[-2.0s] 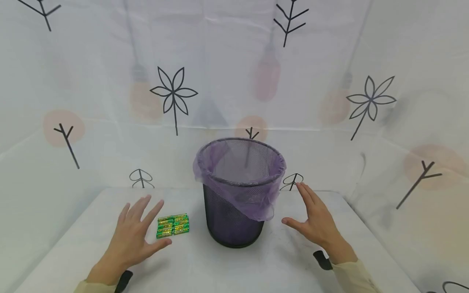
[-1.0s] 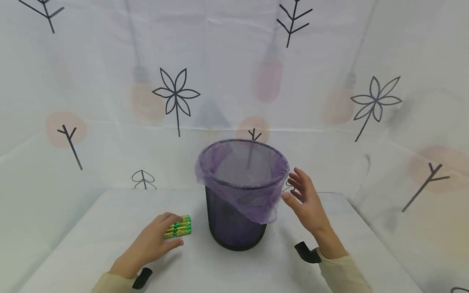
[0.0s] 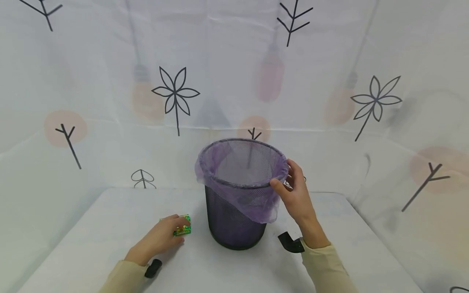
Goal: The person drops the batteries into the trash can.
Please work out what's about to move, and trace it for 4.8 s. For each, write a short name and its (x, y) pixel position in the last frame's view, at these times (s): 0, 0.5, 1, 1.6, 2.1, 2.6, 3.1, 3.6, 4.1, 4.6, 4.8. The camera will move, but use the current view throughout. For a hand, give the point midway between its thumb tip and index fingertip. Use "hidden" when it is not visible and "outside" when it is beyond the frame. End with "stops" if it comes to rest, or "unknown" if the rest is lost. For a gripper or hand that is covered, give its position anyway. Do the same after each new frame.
green and gold battery: (184, 232) (185, 234) (184, 235) (186, 237) (186, 238) (186, 234) (189, 229) (193, 211) (210, 165) (238, 160) (241, 158)
left hand: (192, 235) (195, 238) (196, 241) (196, 240) (195, 240) (194, 235) (197, 232) (200, 214) (218, 168) (246, 161) (250, 160)

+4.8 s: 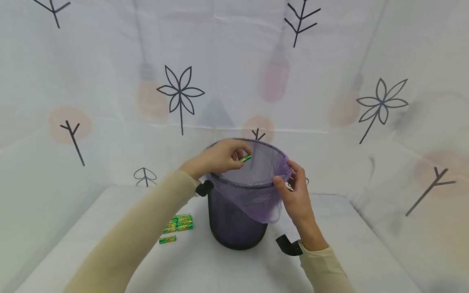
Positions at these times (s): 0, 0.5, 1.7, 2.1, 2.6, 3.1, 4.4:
left hand: (254, 161) (253, 167) (228, 161) (196, 205) (185, 239) (176, 248) (184, 247)

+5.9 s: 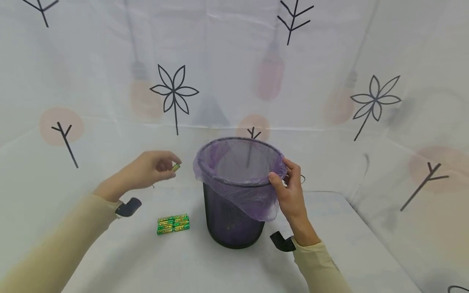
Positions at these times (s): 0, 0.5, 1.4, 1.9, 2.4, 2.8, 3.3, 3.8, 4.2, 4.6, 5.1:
green and gold battery: (175, 168) (219, 148) (240, 163) hidden hidden hidden hidden hidden hidden hidden hidden
left hand: (184, 170) (226, 150) (250, 166) (250, 167) (243, 154) (202, 163) (193, 200) (196, 225) (195, 230) (194, 232) (193, 234)

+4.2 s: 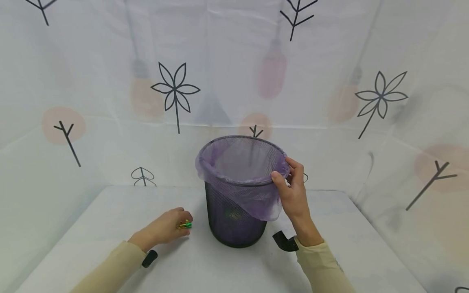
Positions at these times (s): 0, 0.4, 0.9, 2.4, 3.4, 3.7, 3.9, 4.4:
green and gold battery: (184, 226) (184, 226) (185, 227) (190, 231) (184, 206) (178, 179) (183, 161) (222, 152)
left hand: (197, 229) (196, 231) (196, 233) (199, 233) (191, 209) (185, 182) (190, 163) (230, 154)

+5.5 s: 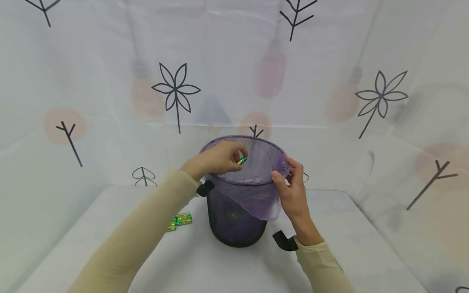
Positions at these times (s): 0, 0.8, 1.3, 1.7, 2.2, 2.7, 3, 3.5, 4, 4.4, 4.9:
left hand: (251, 163) (252, 161) (238, 148) (206, 161) (199, 196) (191, 219) (186, 226) (181, 232) (180, 235) (180, 238) (180, 241)

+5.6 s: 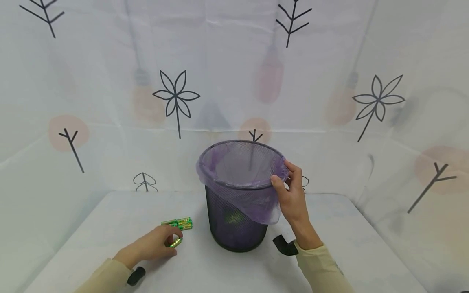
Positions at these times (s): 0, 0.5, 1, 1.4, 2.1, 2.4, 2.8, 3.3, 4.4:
green and gold battery: (175, 243) (176, 245) (175, 248) (176, 246) (179, 195) (197, 166) (215, 153) (237, 155) (241, 167)
left hand: (186, 247) (185, 250) (184, 252) (184, 249) (188, 197) (205, 169) (224, 156) (245, 159) (250, 170)

